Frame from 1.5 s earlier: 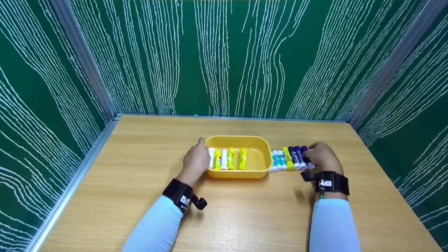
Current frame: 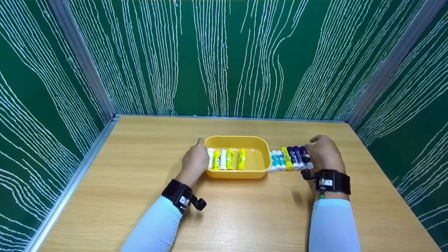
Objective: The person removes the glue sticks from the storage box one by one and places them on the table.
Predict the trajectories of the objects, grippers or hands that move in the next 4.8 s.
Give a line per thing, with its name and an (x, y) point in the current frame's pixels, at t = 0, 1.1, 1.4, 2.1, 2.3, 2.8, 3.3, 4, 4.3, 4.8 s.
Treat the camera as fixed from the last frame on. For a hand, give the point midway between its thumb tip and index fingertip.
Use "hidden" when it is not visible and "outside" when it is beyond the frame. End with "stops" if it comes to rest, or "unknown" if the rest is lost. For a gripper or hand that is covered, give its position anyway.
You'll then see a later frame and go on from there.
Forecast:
yellow glue stick: (242, 159) (242, 159) (242, 159) (242, 159) (254, 161) (253, 158) (253, 155) (215, 141) (201, 143) (197, 155)
left hand: (212, 142) (220, 137) (245, 141) (255, 155) (261, 157) (264, 158) (262, 150) (224, 135) (210, 135) (207, 147)
right hand: (317, 142) (275, 146) stops

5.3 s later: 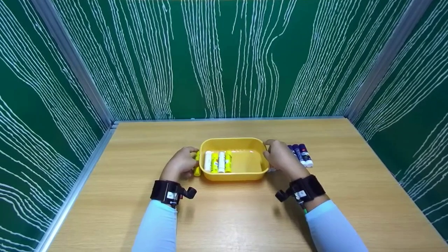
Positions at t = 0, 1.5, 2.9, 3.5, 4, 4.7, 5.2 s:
yellow glue stick: (228, 161) (228, 161) hidden (235, 167) (238, 168) (235, 158) (216, 146)
left hand: (208, 155) (206, 141) (245, 154) (242, 155) (247, 160) (244, 153) (226, 140)

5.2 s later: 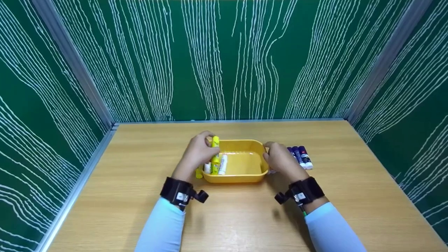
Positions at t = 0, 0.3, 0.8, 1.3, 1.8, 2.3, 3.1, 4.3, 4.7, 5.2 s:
yellow glue stick: (216, 148) (204, 147) (189, 153) (190, 162) (192, 165) stops
left hand: (226, 142) (214, 138) (199, 143) (200, 154) (204, 158) (202, 158) (204, 157) (243, 152) (239, 155) (236, 155)

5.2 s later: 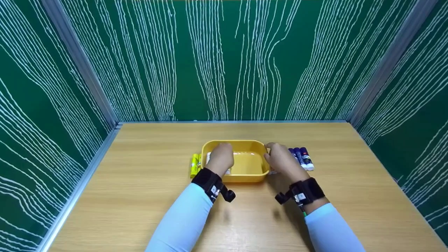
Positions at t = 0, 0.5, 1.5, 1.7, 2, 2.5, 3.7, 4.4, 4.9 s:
white glue stick: (228, 171) (230, 171) (222, 146) (212, 142) (200, 139) (187, 148) (188, 166) stops
left hand: (238, 155) (240, 161) (232, 143) (222, 138) (211, 135) (197, 140) (199, 156) (198, 154) (197, 148)

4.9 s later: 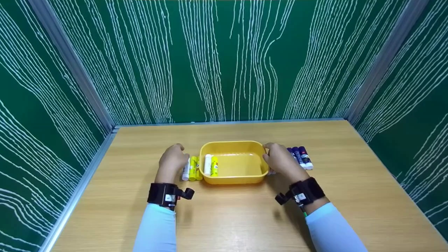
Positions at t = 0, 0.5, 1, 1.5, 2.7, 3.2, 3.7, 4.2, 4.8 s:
yellow glue stick: (214, 167) (214, 167) hidden hidden (228, 172) (222, 158) (212, 153) (188, 149) (178, 163)
left hand: (195, 150) (209, 150) (229, 156) (228, 158) (235, 162) (231, 148) (223, 143) (198, 141) (188, 152)

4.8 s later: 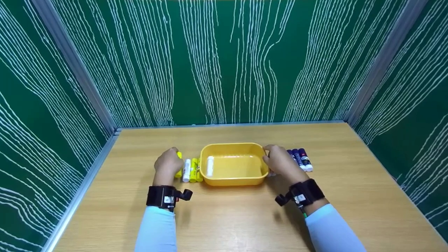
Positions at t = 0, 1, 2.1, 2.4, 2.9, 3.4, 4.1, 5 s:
white glue stick: (210, 166) (210, 166) hidden hidden hidden hidden (219, 152) (174, 152)
left hand: (189, 154) (190, 160) (232, 159) (232, 158) (228, 158) (229, 161) (227, 149) (182, 148)

